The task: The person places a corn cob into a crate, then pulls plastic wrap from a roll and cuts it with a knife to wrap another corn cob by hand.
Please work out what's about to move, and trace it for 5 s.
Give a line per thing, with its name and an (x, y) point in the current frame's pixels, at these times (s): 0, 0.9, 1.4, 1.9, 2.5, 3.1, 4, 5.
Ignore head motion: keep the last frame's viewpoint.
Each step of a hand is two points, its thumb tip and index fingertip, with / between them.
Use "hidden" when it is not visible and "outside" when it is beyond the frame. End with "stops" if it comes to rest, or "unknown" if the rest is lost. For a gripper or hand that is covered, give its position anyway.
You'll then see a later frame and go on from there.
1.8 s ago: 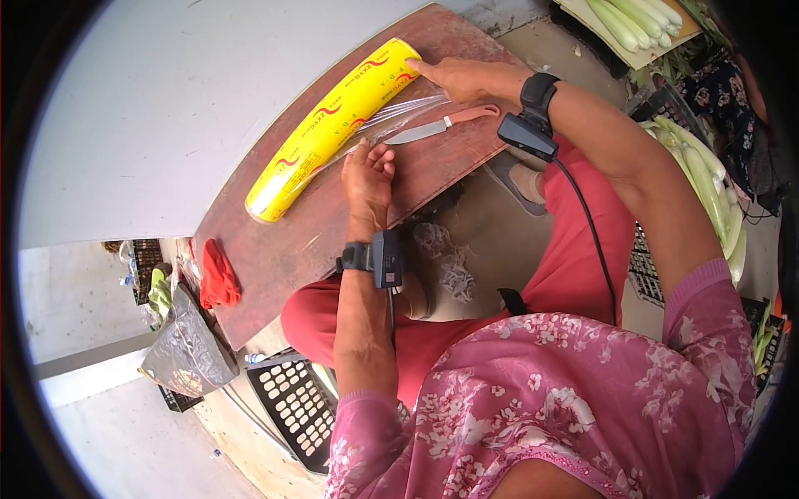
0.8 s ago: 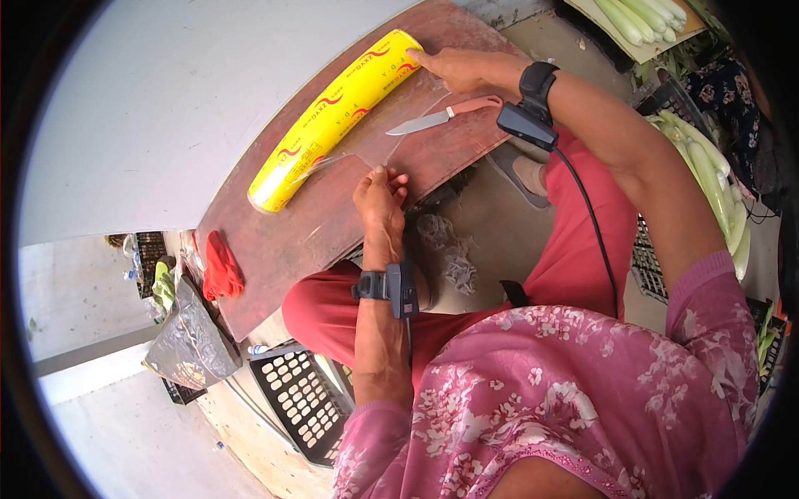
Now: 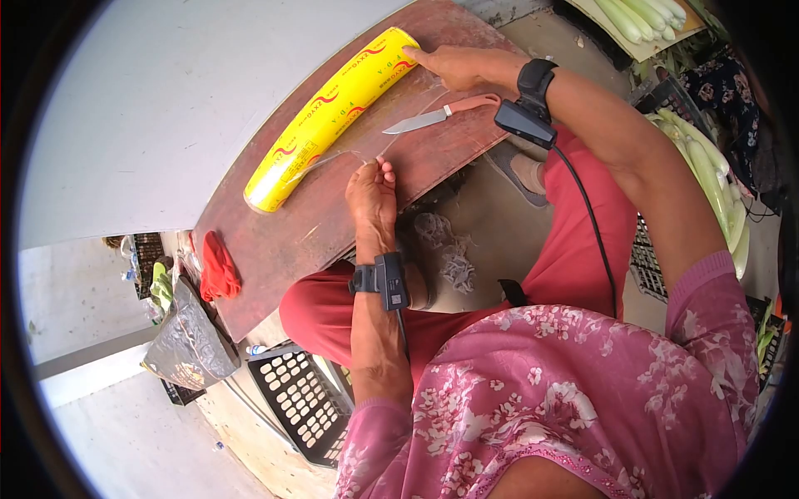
left hand: (372, 160)/(372, 160) (379, 159)/(382, 157) (375, 136)/(370, 133) (375, 129)/(376, 131) (387, 159)/(389, 157) (387, 178)/(389, 178) (389, 186)/(390, 181) (392, 189)/(394, 174)
right hand: (449, 77)/(408, 48) (448, 72)/(405, 46) (449, 74)/(405, 45) (448, 70)/(408, 49) (447, 70)/(404, 45) (447, 72)/(405, 45) (450, 82)/(413, 51) (449, 107)/(417, 55)

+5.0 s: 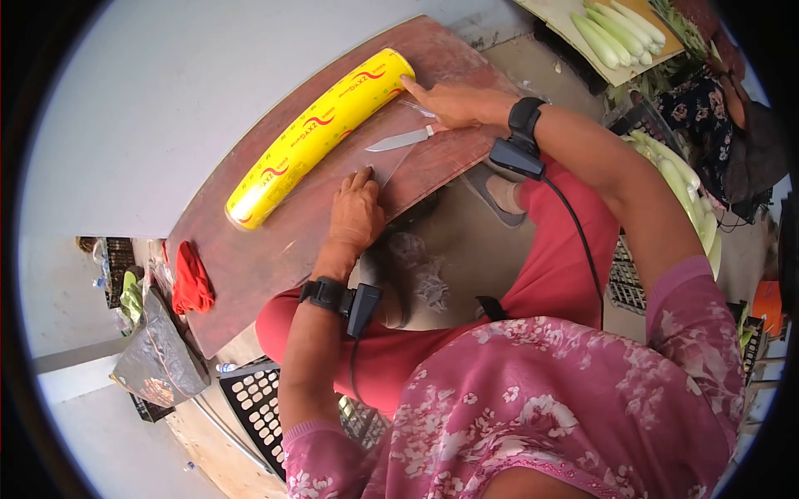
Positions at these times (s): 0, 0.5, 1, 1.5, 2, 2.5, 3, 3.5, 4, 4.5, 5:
yellow plastic wrap roll: (312, 132) (316, 134) (324, 142) (334, 155) stops
left hand: (372, 206)/(375, 191) (362, 213)/(367, 200) (362, 221)/(371, 214) (362, 223)/(372, 212) (362, 223)/(372, 212) (361, 225)/(370, 216) (371, 226)/(381, 210) (376, 229)/(380, 223) (394, 191)/(386, 186) (401, 191)/(416, 168) (446, 207)/(434, 164)
right hand: (432, 127)/(406, 75) (434, 127)/(412, 80) (448, 144)/(418, 124) (451, 153)/(445, 143) (458, 162)/(458, 160) (472, 182)/(456, 162) (478, 187)/(460, 165) stops

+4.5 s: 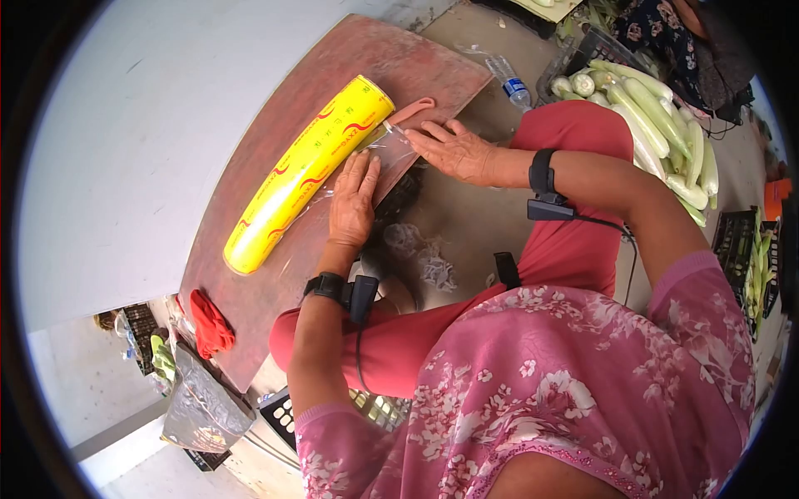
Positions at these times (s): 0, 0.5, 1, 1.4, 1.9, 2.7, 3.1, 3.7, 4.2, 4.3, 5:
pale green corn cob: outside outside outside outside outside outside outside (424, 8) (356, 163) stops
left hand: (369, 186)/(376, 160) (417, 188)/(393, 151) (420, 196)/(404, 153) (417, 206)/(406, 161) (421, 199)/(402, 155) (411, 198)/(405, 159) (410, 196)/(407, 160) (401, 198)/(403, 159) (403, 197)/(403, 156) (404, 200)/(404, 156) (416, 221)/(405, 178)
right hand: (441, 161)/(415, 143) (446, 159)/(416, 141) (453, 153)/(417, 143) (453, 151)/(418, 142) (451, 155)/(422, 144) (533, 4)/outside outside (477, 27)/(464, 16) (400, 154)/(382, 132) (399, 151)/(379, 130) (391, 149)/(357, 139)

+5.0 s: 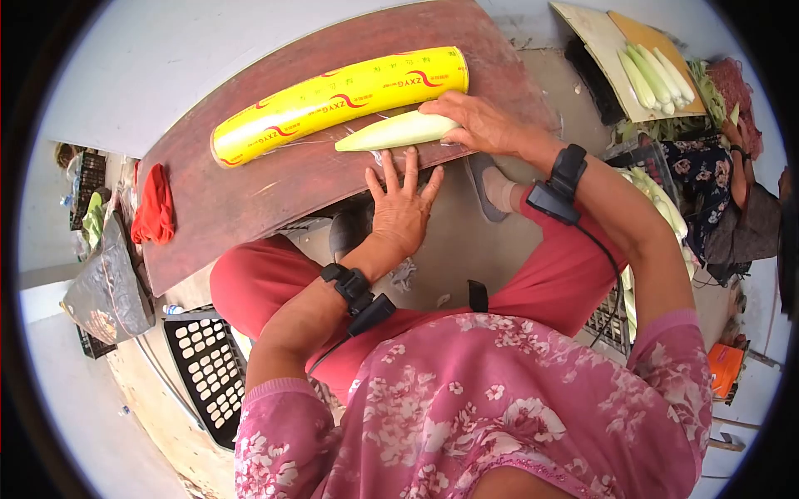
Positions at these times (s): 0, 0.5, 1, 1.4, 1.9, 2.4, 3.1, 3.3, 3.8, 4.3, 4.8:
pale green corn cob: (399, 130) (405, 129) (412, 128) (416, 127) (412, 124) (420, 118) (419, 119) (424, 119) (422, 117) stops
left hand: (424, 213)/(439, 169) (389, 189)/(393, 163) (379, 158)/(371, 162) (371, 159)/(365, 163) (356, 173)/(358, 173) (340, 123)/(341, 119) (371, 141)/(363, 118) (386, 145)/(370, 116) (384, 139)/(371, 112) stops
right hand: (446, 135)/(423, 106) (445, 138)/(423, 108) (447, 134)/(423, 108) (446, 147)/(437, 122) (440, 154)/(414, 131) (450, 136)/(416, 133) (455, 130)/(423, 121) (455, 129)/(434, 108) (454, 144)/(445, 134) (458, 134)/(456, 127) (459, 116)/(450, 113)

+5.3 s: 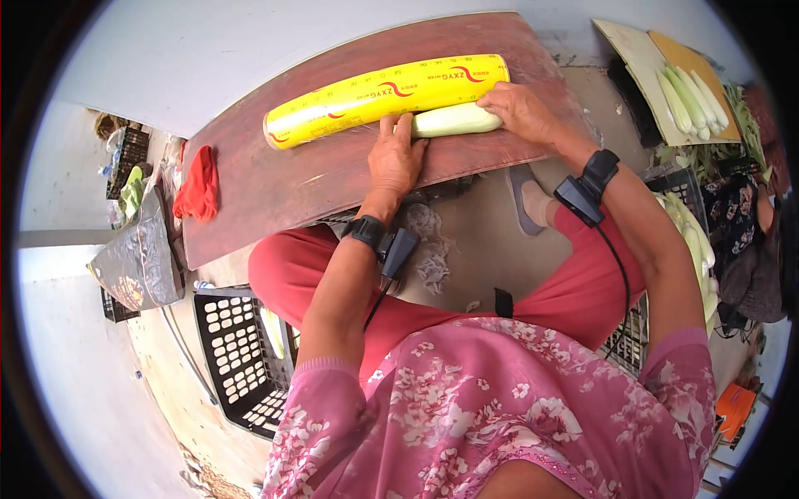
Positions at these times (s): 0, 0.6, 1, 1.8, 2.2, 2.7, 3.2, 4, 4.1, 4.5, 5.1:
knife with pink handle: hidden hidden hidden hidden hidden (555, 140) (424, 113) (371, 125) (367, 130) (353, 139) (349, 148)
pale green corn cob: (447, 121) (446, 117) (448, 116) (446, 117) (446, 119) (444, 120) (437, 125) (433, 127) stops
left hand: (425, 143)/(410, 116) (427, 138)/(410, 114) (425, 137)/(410, 117) (420, 137)/(406, 120) (418, 139)/(406, 121) (418, 140)/(407, 123) (411, 146)/(405, 123) (412, 152)/(404, 124) (412, 151)/(405, 125) (414, 150)/(412, 138) (413, 148)/(414, 136)
right hand: (488, 109)/(480, 103) (506, 112)/(506, 104) (512, 105)/(513, 93) (489, 126)/(491, 104) (503, 131)/(504, 112) (566, 134)/(569, 126) (463, 127)/(448, 110) (389, 112)/(390, 103) (387, 118)/(386, 112) (373, 123)/(372, 118) (373, 132)/(371, 130)

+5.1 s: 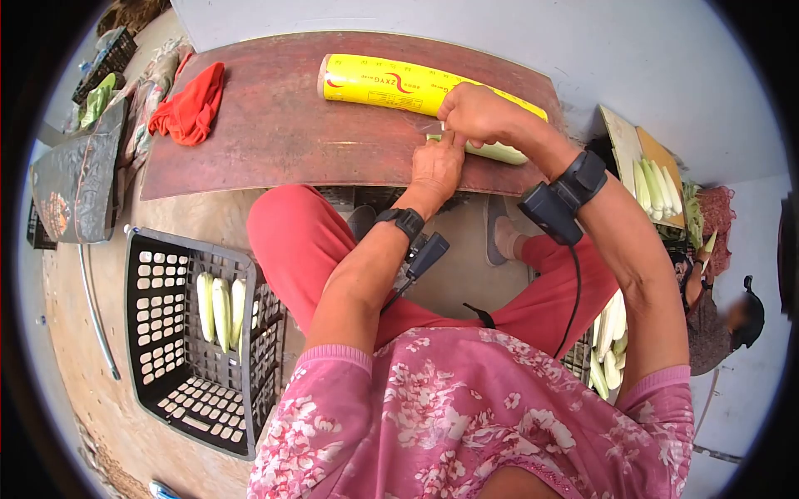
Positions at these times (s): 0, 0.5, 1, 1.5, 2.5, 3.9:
knife with pink handle: (443, 126) (453, 128) (505, 112) (497, 138) (493, 143) (490, 147)
left hand: (453, 153)/(456, 143) (451, 154)/(455, 138) (465, 152)/(456, 128) (459, 148)/(454, 125) (444, 142)/(441, 129) (472, 162)/(477, 147)
right hand: (458, 123)/(445, 121) (466, 123)/(454, 122) (504, 133)/(505, 127) (506, 157)/(499, 133) (507, 152)/(498, 131) (511, 167)/(500, 143)

